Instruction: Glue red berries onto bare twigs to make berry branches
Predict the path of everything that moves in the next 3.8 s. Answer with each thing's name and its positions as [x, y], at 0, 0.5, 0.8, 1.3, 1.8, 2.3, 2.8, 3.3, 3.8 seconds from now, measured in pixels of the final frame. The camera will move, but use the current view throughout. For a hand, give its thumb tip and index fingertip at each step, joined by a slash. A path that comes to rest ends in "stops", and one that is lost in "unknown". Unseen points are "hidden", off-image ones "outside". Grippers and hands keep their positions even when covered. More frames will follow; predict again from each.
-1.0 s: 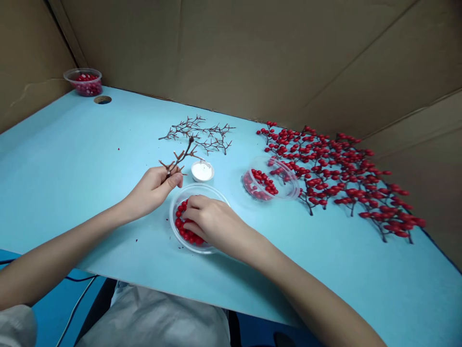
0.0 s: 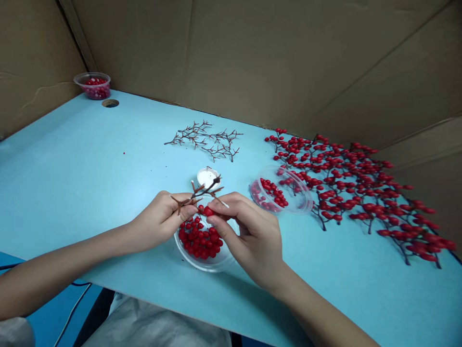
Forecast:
bare brown twig: [199, 194] [201, 200] [203, 205] [206, 201] [205, 198] [206, 200] [206, 202] [168, 157] [175, 161]
red berry: [208, 211] [205, 214] [204, 215] [206, 212] [203, 211] [201, 212] [200, 213] [178, 173] [180, 181]
left hand: [199, 206]/[191, 221] [198, 209]/[191, 225] [193, 211]/[189, 228] [194, 210]/[190, 227] [197, 208]/[190, 228] [198, 211]/[190, 226] [195, 213]/[190, 227] [179, 170]/[170, 189] [182, 178]/[174, 196]
right hand: [210, 215]/[206, 216] [209, 216]/[205, 220] [207, 218]/[204, 220] [208, 214]/[203, 213] [208, 215]/[206, 221] [205, 217]/[204, 224] [203, 217]/[202, 223] [189, 216]/[188, 221] [186, 217]/[190, 219]

